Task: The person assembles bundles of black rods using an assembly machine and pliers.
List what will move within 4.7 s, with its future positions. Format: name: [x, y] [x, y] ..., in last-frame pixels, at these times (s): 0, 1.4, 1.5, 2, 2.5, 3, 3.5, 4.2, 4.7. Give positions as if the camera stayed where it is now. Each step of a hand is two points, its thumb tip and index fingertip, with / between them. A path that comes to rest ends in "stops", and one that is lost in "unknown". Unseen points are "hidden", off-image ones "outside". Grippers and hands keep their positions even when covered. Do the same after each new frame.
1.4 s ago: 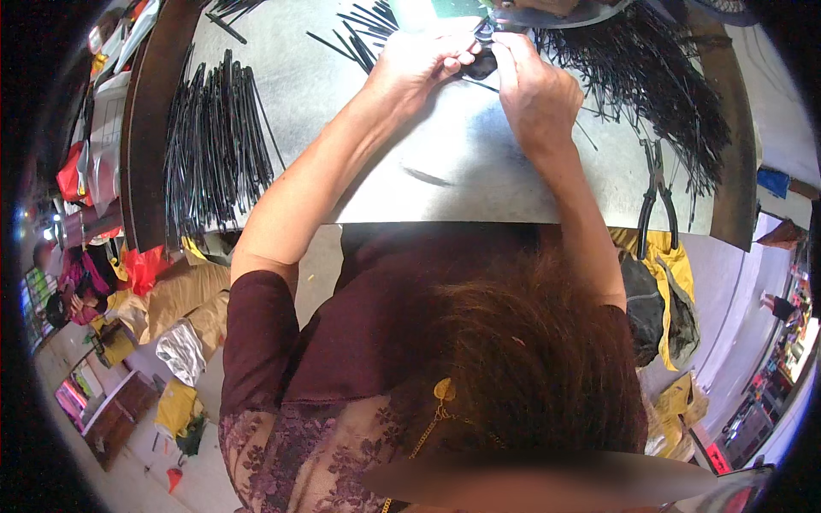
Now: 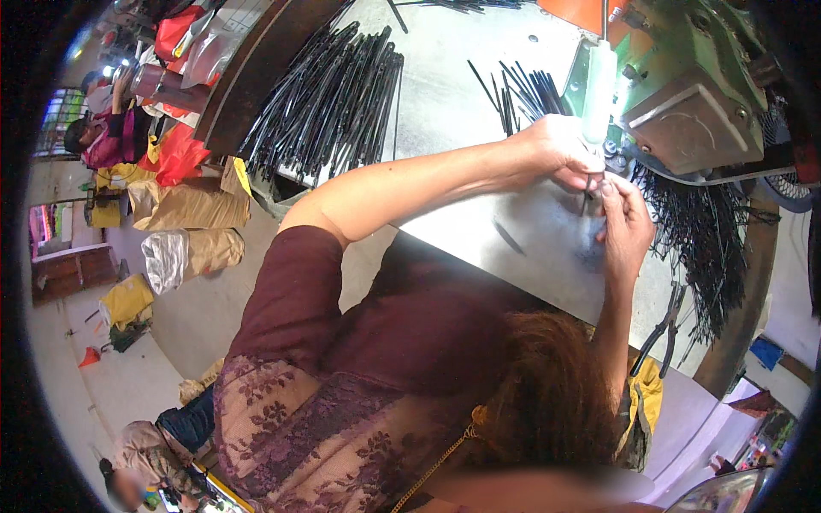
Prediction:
short black rod with wire link: [585, 203] [557, 225] [541, 217] [558, 205] [605, 190] [612, 173] [610, 189] stops
long black channel rib: hidden hidden hidden [445, 6] [461, 125] [536, 167] [542, 184] stops
left hand: [602, 171]/[601, 169] [391, 11]/[410, 3] [376, 12]/[391, 6] [438, 1]/outside [517, 80]/[524, 73] [580, 136]/[581, 129] [595, 150]/[600, 147] stops
right hand: [609, 185]/[605, 176] [560, 230]/[567, 232] [547, 229]/[555, 234] [557, 218]/[564, 223] [595, 194]/[588, 196] [618, 183]/[604, 182] [619, 171]/[607, 170] [615, 170]/[607, 165] [613, 167]/[606, 162]

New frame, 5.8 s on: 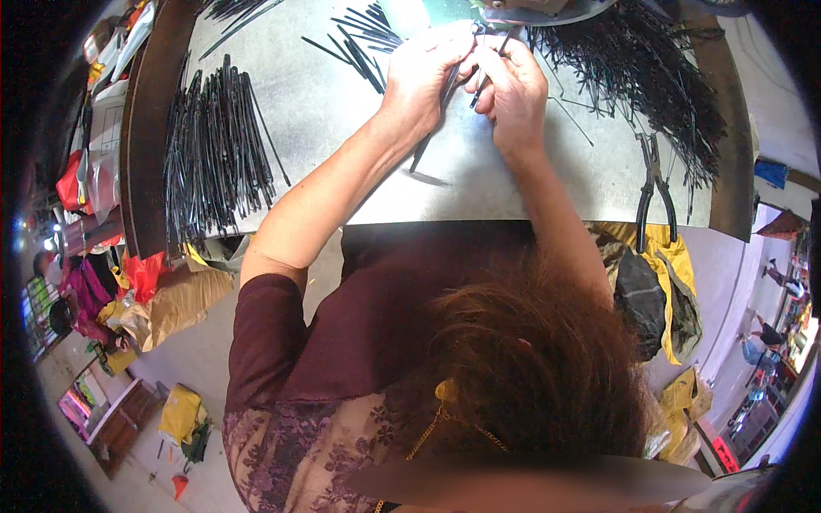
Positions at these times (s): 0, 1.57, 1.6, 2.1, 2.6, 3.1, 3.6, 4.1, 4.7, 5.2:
short black rod with wire link: [488, 72] [487, 50] [490, 50] [472, 47] hidden hidden hidden hidden hidden hidden
long black channel rib: [439, 109] [425, 111] [422, 108] [448, 118] [464, 50] [447, 26] [447, 25] [448, 24] hidden hidden
left hand: [469, 44]/[478, 39] [471, 41]/[476, 38] [470, 41]/[474, 36] [458, 83]/[455, 64] [444, 85]/[447, 59] [432, 19]/[423, 23] [415, 11]/[410, 20] [413, 14]/[409, 24] [422, 7]/[423, 21] [419, 6]/[418, 18]
right hand: [484, 53]/[478, 48] [490, 43]/[485, 54] [489, 44]/[485, 56] [479, 46]/[467, 47] [493, 57]/[483, 57] [540, 44]/[522, 35] [538, 46]/[520, 37] [539, 48]/[519, 41] [545, 44]/[527, 37] [543, 46]/[526, 38]

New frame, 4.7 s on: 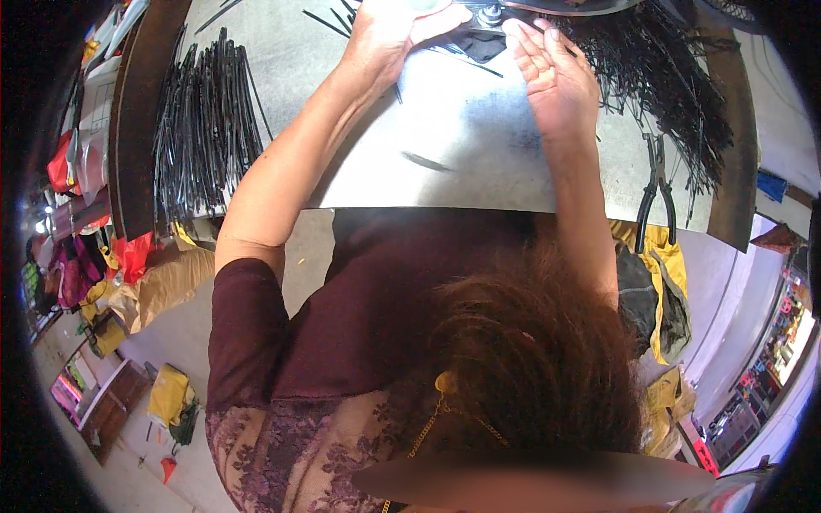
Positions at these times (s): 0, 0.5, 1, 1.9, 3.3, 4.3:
long black channel rib: hidden hidden hidden hidden [478, 3] [435, 91]
left hand: outside outside outside/[433, 1] outside outside [461, 9]/[462, 13]
right hand: [559, 34]/[540, 25] [557, 36]/[539, 26] [558, 36]/[540, 28] [554, 31]/[535, 25] [564, 18]/[535, 20] [537, 51]/[542, 36]

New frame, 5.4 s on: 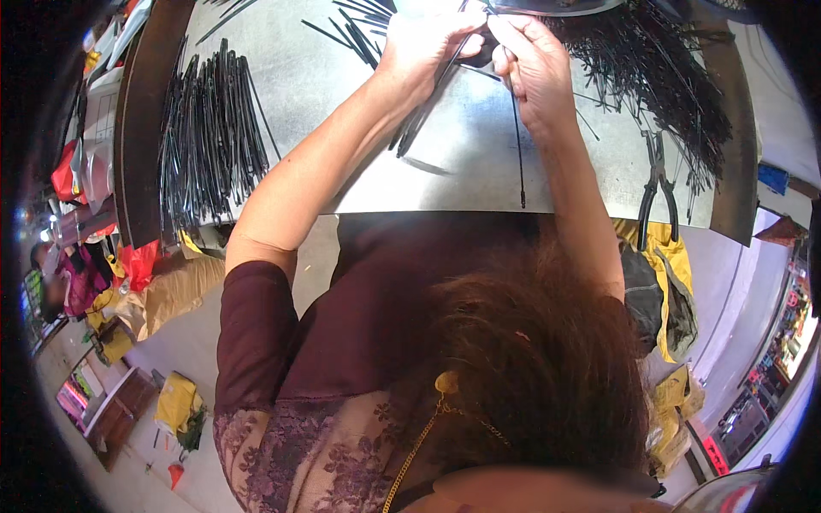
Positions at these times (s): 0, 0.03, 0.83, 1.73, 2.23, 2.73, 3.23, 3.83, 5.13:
long black channel rib: [432, 92] [433, 92] [436, 91] [477, 114] [444, 104] [435, 101] [441, 105] [476, 109] [475, 99]
left hand: [481, 18]/[478, 26] [480, 17]/[478, 26] [483, 17]/[483, 25] [484, 36]/[486, 42] [475, 27]/[476, 30] [477, 19]/[476, 22] [481, 24]/[477, 39] stops
right hand: [499, 24]/[490, 23] [498, 24]/[489, 22] [500, 24]/[489, 22] [506, 37]/[491, 43] [502, 34]/[490, 36] [502, 27]/[488, 27] [498, 32]/[487, 38] [511, 33]/[494, 40] [508, 23]/[488, 25]

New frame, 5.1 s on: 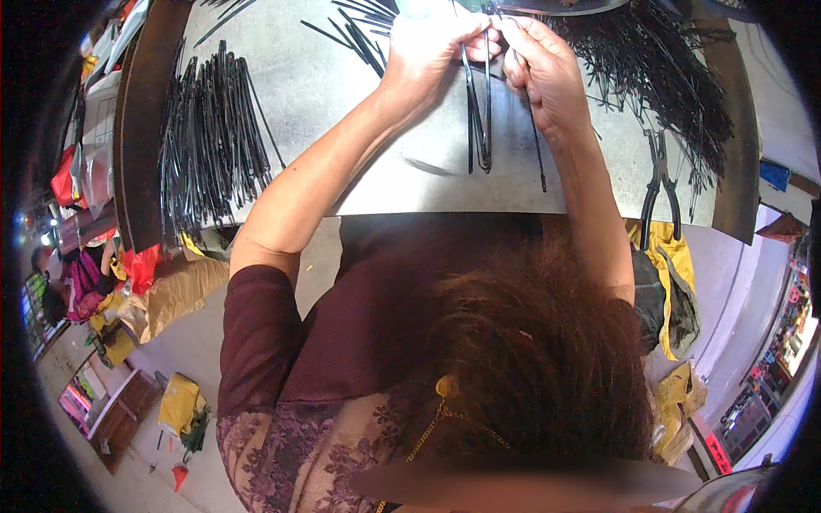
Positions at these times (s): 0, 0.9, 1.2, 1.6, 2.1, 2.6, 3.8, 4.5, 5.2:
short black rod: hidden hidden hidden hidden hidden hidden [392, 78] [403, 91] [438, 54]
thin hooked wire: [593, 128] [593, 128] [593, 128] [593, 128] [593, 128] [593, 128] hidden [559, 105] [504, 111]
left hand: [484, 21]/[480, 34] [483, 22]/[482, 34] [486, 23]/[483, 32] [482, 24]/[479, 34] [497, 30]/[489, 35] [491, 34]/[488, 44] [301, 90]/[266, 55] [395, 95]/[411, 81] [432, 54]/[451, 44]
right hand: [510, 23]/[490, 25] [511, 28]/[491, 31] [512, 28]/[492, 31] [514, 28]/[493, 32] [513, 29]/[494, 36] [507, 34]/[489, 36] [489, 72]/[471, 67] [570, 113]/[580, 108] [531, 107]/[528, 103]

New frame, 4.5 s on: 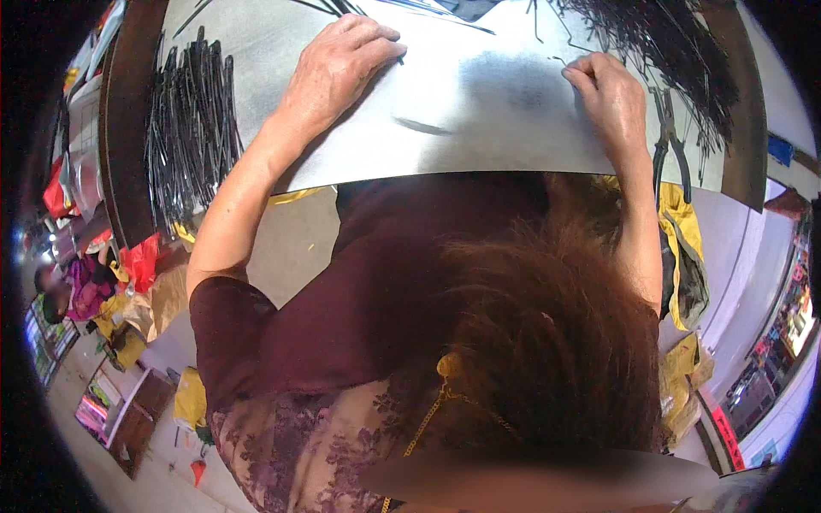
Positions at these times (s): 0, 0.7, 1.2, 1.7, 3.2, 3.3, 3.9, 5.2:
short black rod: [391, 51] [426, 11] outside outside [483, 29] [487, 27] [493, 101] [500, 12]
thin hooked wire: [559, 60] [501, 65] [485, 7] hidden hidden hidden hidden hidden
left hand: [383, 56]/[399, 41] [420, 10]/outside outside outside outside outside outside outside
right hand: [572, 69]/[581, 64] [530, 61]/[526, 58] [500, 25]/[489, 10] [498, 3]/outside [497, 9]/outside [495, 12]/outside [501, 104]/[476, 49] outside

